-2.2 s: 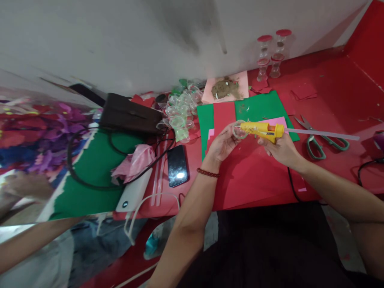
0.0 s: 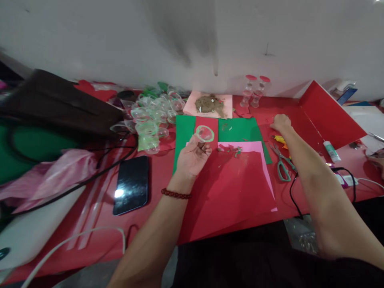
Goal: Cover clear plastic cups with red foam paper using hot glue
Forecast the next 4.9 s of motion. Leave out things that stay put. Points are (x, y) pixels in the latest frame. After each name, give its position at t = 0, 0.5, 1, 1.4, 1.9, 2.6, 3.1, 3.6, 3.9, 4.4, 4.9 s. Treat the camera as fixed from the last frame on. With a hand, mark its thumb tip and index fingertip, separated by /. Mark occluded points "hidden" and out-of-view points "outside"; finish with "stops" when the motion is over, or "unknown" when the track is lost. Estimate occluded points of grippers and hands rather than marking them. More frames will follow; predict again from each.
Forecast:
clear plastic cup: (205, 135) (204, 134) (204, 134) (204, 133) (208, 134) (212, 137) (224, 142) (216, 148) (216, 149) (225, 145) (224, 143)
stack of red foam squares: (272, 122) (273, 120) (275, 117) (236, 129) (236, 127) (238, 130) (241, 132) stops
red foam square: hidden hidden hidden hidden hidden hidden (227, 133) (219, 137) (219, 139) (226, 138) (225, 139)
left hand: (197, 133)/(198, 136) (198, 135)/(196, 136) (199, 135)/(197, 135) (198, 134)/(196, 137) (201, 132)/(200, 134) (208, 136)/(207, 131) (220, 144)/(215, 138) (217, 145)/(211, 137) (216, 144)/(209, 140) (219, 145)/(216, 141) (219, 147)/(215, 142)
right hand: (271, 126)/(275, 121) (273, 124)/(278, 122) (277, 119)/(275, 116) (240, 132)/(240, 133) (242, 129)/(243, 130) (242, 134)/(242, 137) (238, 144)/(227, 136) (229, 154)/(215, 142) (227, 156)/(219, 134) (230, 145)/(232, 148) (230, 148)/(232, 148)

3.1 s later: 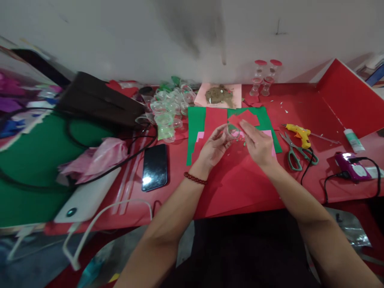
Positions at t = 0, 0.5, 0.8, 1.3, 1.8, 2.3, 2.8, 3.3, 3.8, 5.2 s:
clear plastic cup: (232, 131) (225, 137) (225, 138) (234, 134) (232, 132) (236, 135) (235, 137) (238, 141) (236, 147) (232, 140)
red foam square: (235, 122) (228, 127) (228, 129) (234, 127) (233, 128) (235, 131) (235, 133) (238, 134) (236, 137) (231, 135)
left hand: (229, 133)/(224, 127) (226, 134)/(220, 127) (225, 133)/(218, 129) (227, 133)/(225, 130) (228, 136)/(224, 131) (232, 139)/(230, 132) (233, 139)/(229, 134) (236, 143)/(233, 138) (234, 140)/(228, 147) (233, 138)/(228, 129)
right hand: (246, 132)/(235, 124) (237, 143)/(223, 131) (235, 145)/(227, 123) (238, 133)/(241, 137) (238, 136)/(240, 136) (240, 138)/(241, 138) (239, 138)/(242, 139) (243, 137)/(246, 140) (240, 141)/(245, 145) (235, 141)/(240, 140)

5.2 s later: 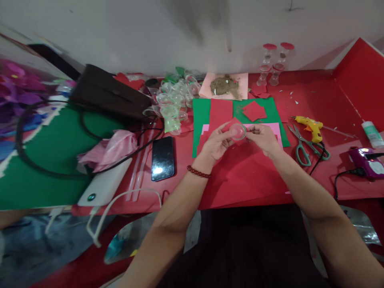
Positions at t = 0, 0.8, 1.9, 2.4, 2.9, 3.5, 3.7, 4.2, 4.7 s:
red foam square: (236, 127) (236, 126) (238, 127) (239, 126) (240, 126) (244, 122) (244, 123) (243, 122) (237, 123)
left hand: (238, 131)/(233, 121) (238, 130)/(236, 122) (241, 135)/(238, 124) (242, 137)/(236, 122) (242, 139)/(240, 125) (240, 131)/(236, 121) (240, 132)/(236, 122) (239, 132)/(234, 122) (234, 131)/(228, 121)
right hand: (240, 134)/(245, 133) (240, 133)/(245, 132) (247, 128)/(249, 130) (246, 130)/(251, 131) (245, 128)/(247, 131) (249, 124)/(247, 128) (245, 127)/(245, 132) (246, 125)/(245, 133) (226, 145)/(228, 118)

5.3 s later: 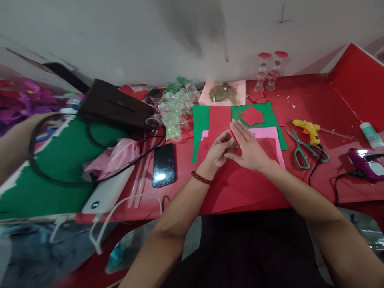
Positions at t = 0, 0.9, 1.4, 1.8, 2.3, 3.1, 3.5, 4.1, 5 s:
red foam square: (234, 133) (233, 128) (237, 128) (234, 128) (240, 130) (240, 131) (242, 130) (229, 129) (238, 129)
left hand: (237, 139)/(232, 135) (234, 137)/(228, 121) (236, 139)/(232, 123) (236, 138)/(229, 123) (241, 140)/(234, 126) (244, 143)/(235, 133) (247, 146)/(236, 136) (232, 135)/(222, 122) (240, 142)/(235, 124)
right hand: (227, 152)/(228, 121) (243, 134)/(236, 133) (243, 131)/(242, 135) (243, 134)/(240, 131) (238, 134)/(239, 135) (243, 134)/(241, 140) (244, 135)/(242, 140) (243, 135)/(247, 143) (238, 139)/(238, 139)

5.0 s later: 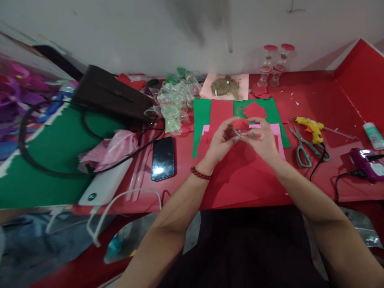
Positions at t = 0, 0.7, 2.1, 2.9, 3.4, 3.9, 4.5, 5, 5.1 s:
left hand: (242, 138)/(237, 119) (242, 140)/(241, 122) (242, 139)/(235, 130) (242, 139)/(233, 130) (240, 141)/(235, 131) (243, 139)/(233, 132) (242, 138)/(232, 131) stops

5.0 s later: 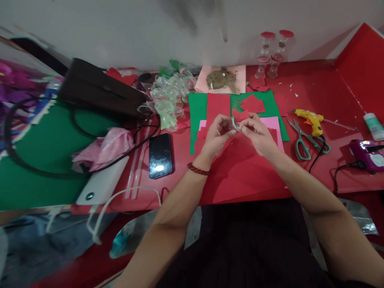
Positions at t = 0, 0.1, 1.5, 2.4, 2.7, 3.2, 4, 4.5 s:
clear plastic cup: (232, 125) (229, 125) (234, 124) (232, 124) (233, 124) (227, 127) (227, 137) (231, 135)
red foam square: (240, 116) (237, 118) (240, 116) (237, 115) (237, 115) (232, 116) (234, 133) (236, 126)
left hand: (239, 132)/(229, 124) (239, 131)/(228, 124) (235, 129)/(229, 117) (235, 128)/(226, 119) (236, 128)/(226, 120) (229, 124)/(221, 118) (230, 120)/(236, 123) (235, 126)/(235, 114)
right hand: (239, 126)/(238, 130) (240, 123)/(240, 128) (239, 130)/(234, 134) (234, 128)/(233, 131) (239, 130)/(238, 132) (246, 113)/(247, 122) (240, 125)/(241, 119) (243, 124)/(242, 121)

